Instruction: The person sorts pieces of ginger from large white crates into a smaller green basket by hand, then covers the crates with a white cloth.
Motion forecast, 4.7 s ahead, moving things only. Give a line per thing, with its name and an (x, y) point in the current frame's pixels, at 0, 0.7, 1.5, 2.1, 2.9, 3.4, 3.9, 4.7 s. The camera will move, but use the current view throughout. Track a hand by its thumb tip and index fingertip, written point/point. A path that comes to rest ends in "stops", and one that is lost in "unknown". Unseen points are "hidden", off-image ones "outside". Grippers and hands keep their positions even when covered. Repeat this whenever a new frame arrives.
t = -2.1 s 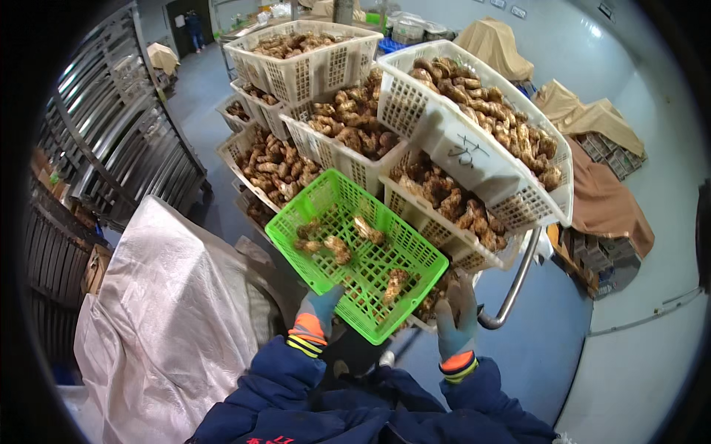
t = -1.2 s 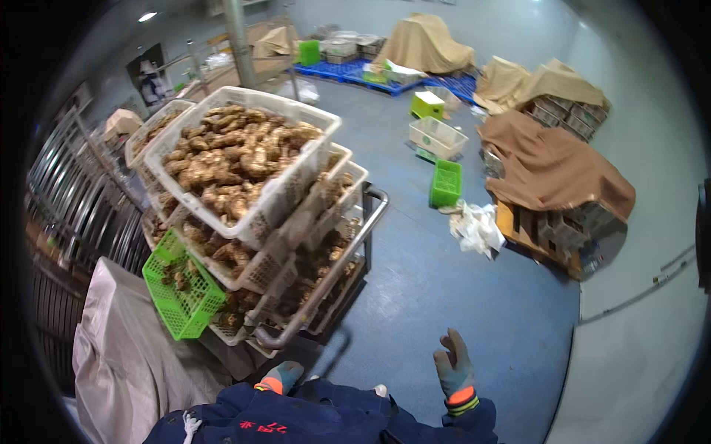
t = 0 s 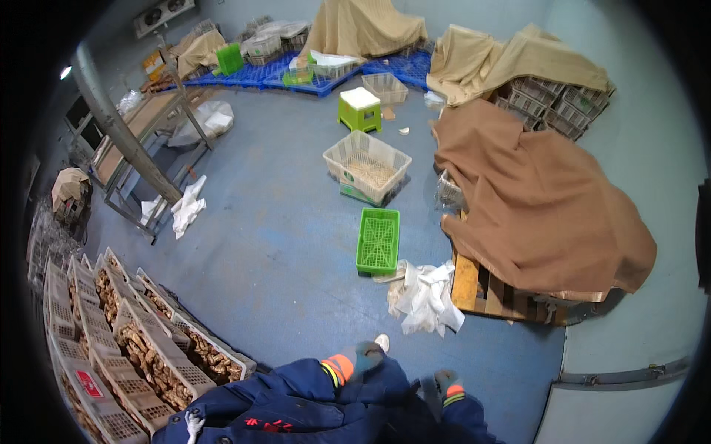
empty green plastic basket: (379, 239) (379, 239) (364, 238) (326, 185) (220, 135) (210, 100) (214, 65) (212, 50)
left hand: (381, 359)/(380, 350) (341, 276)/(334, 274) (352, 250)/(346, 259) (318, 213)/(317, 217) (215, 161)/(220, 162) (214, 117)/(217, 119) (210, 78)/(213, 80) (209, 61)/(211, 61)
right hand: (435, 374)/(437, 381) (402, 266)/(406, 270) (377, 252)/(386, 260) (360, 192)/(365, 194) (310, 133)/(321, 127) (256, 71)/(257, 75) (267, 68)/(269, 70) (255, 54)/(258, 57)

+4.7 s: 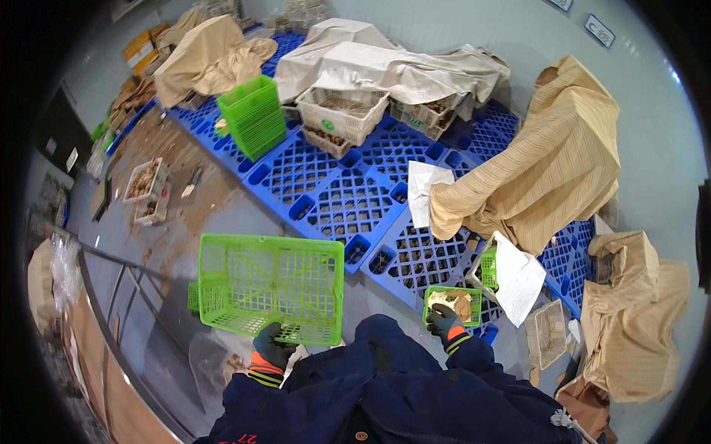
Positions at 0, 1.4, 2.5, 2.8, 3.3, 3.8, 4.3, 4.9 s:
empty green plastic basket: (272, 289) (346, 81) (244, 185) (203, 187) (192, 207) (151, 155) (151, 123) (178, 74)
left hand: (275, 324)/(281, 325) (336, 94)/(343, 99) (265, 197)/(272, 201) (226, 196)/(228, 197) (214, 209)/(215, 208) (162, 163)/(165, 162) (153, 134)/(156, 134) (174, 83)/(176, 83)
right hand: (430, 316)/(430, 307) (436, 182)/(434, 184) (369, 95)/(372, 102) (317, 90)/(324, 96) (249, 99)/(252, 102) (269, 108)/(273, 110) (240, 93)/(246, 94) (247, 71)/(248, 75)

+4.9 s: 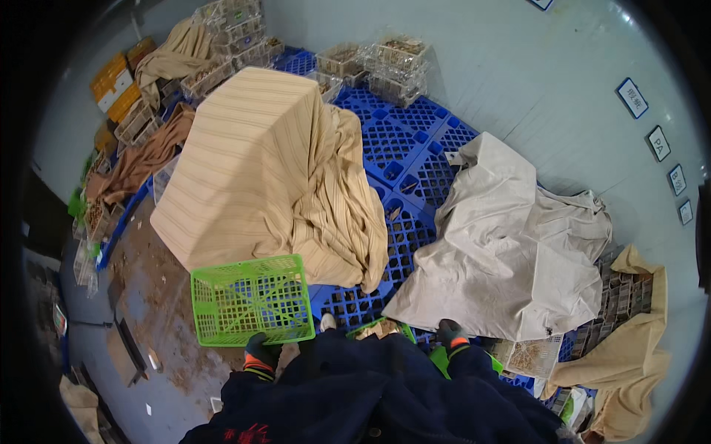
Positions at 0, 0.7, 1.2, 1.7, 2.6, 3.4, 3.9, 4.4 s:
empty green plastic basket: (252, 301) (303, 212) (352, 150) (383, 97) (467, 81) (482, 98) (476, 100) (488, 100)
white cloth with eyelets: (511, 255) (511, 255) (511, 255) (511, 255) (511, 255) (511, 255) (528, 179) (503, 221)
left hand: (260, 333)/(264, 331) (307, 247)/(308, 246) (353, 179)/(350, 176) (379, 108)/(382, 110) (460, 72)/(457, 73) (480, 84)/(476, 84) (472, 86)/(470, 88) (480, 86)/(480, 88)
right hand: (442, 320)/(439, 321) (459, 298)/(456, 301) (471, 221)/(466, 228) (471, 143)/(468, 146) (476, 122)/(478, 133) (495, 142)/(495, 148) (500, 129)/(500, 135) (430, 171)/(425, 177)

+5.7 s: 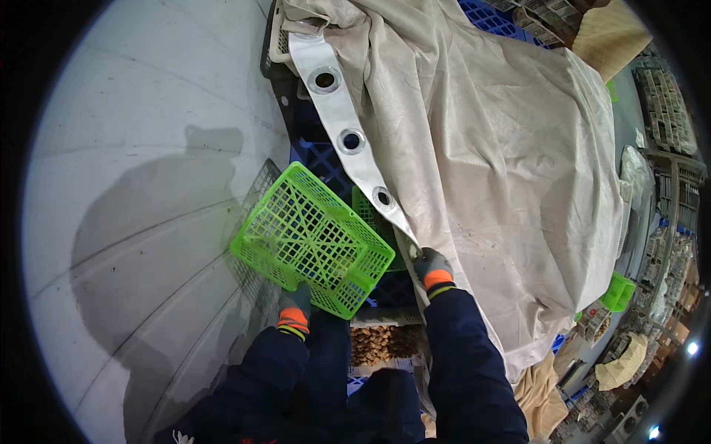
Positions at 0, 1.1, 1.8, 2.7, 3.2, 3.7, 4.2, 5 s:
empty green plastic basket: (312, 241) (343, 245) (354, 253) (378, 255) (374, 261) (361, 261) (367, 253) (448, 195)
white cloth with eyelets: (478, 178) (541, 231) (551, 203) (583, 229) (588, 292) (587, 307) (575, 197) (596, 151)
left hand: (302, 279)/(301, 278) (329, 282)/(322, 278) (343, 296)/(336, 289) (371, 283)/(370, 278) (373, 285)/(370, 283) (357, 287)/(352, 283) (351, 282)/(351, 281) (451, 236)/(450, 231)
right hand: (417, 256)/(422, 254) (609, 354)/(608, 354) (538, 255)/(546, 239) (550, 302)/(555, 297) (616, 323)/(620, 323) (623, 334)/(622, 326) (593, 326)/(597, 317) (577, 173)/(585, 159)

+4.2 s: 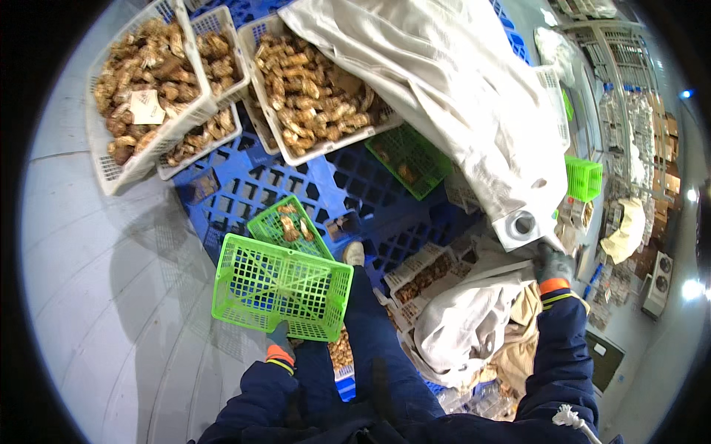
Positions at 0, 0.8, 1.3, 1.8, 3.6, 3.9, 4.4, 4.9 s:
empty green plastic basket: (282, 287) (302, 225) (279, 230) (275, 203) (322, 171) (329, 170) (329, 172) (344, 173)
white cloth with eyelets: (467, 122) (471, 64) (433, 60) (428, 40) (481, 106) (493, 104) (485, 92) (504, 75)
left hand: (283, 321)/(283, 318) (320, 270)/(320, 260) (307, 268)/(304, 260) (296, 241)/(291, 234) (323, 222)/(319, 219) (326, 217)/(323, 214) (319, 209)/(321, 211) (338, 208)/(340, 208)
right hand: (537, 260)/(540, 248) (451, 106)/(458, 82) (369, 118)/(368, 81) (431, 80)/(422, 76) (543, 181)/(550, 176) (463, 149)/(472, 140) (479, 152)/(480, 148) (534, 135)/(528, 132)

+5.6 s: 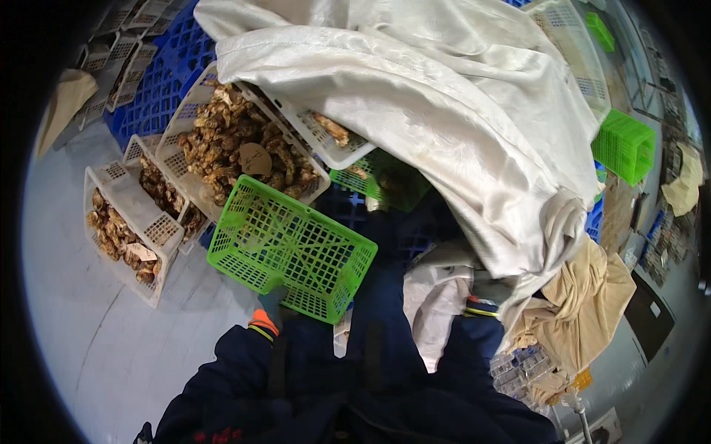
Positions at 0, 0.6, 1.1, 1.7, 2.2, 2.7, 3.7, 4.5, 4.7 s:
empty green plastic basket: (291, 249) (304, 244) (308, 247) (296, 248) (287, 241) (268, 229) (272, 222) (264, 205) (260, 208)
white cloth with eyelets: (444, 122) (488, 86) (435, 69) (558, 107) (521, 172) (543, 136) stops
ginger piece with a bulbous head: hidden hidden hidden (363, 114) (363, 114) (363, 114) (327, 97) (334, 96) (334, 96)
small elongated ginger piece: hidden hidden hidden (385, 8) (385, 8) (385, 8) (385, 8) (375, 12) (375, 27)
left hand: (285, 286)/(289, 278) (297, 282)/(300, 274) (307, 284)/(310, 276) (296, 287)/(301, 280) (282, 281)/(287, 274) (259, 275)/(265, 267) (265, 267)/(271, 258) (254, 251)/(259, 243) (248, 252)/(253, 244)
right hand: (501, 248)/(504, 240) (640, 209)/(635, 196) (348, 84)/(326, 35) unknown

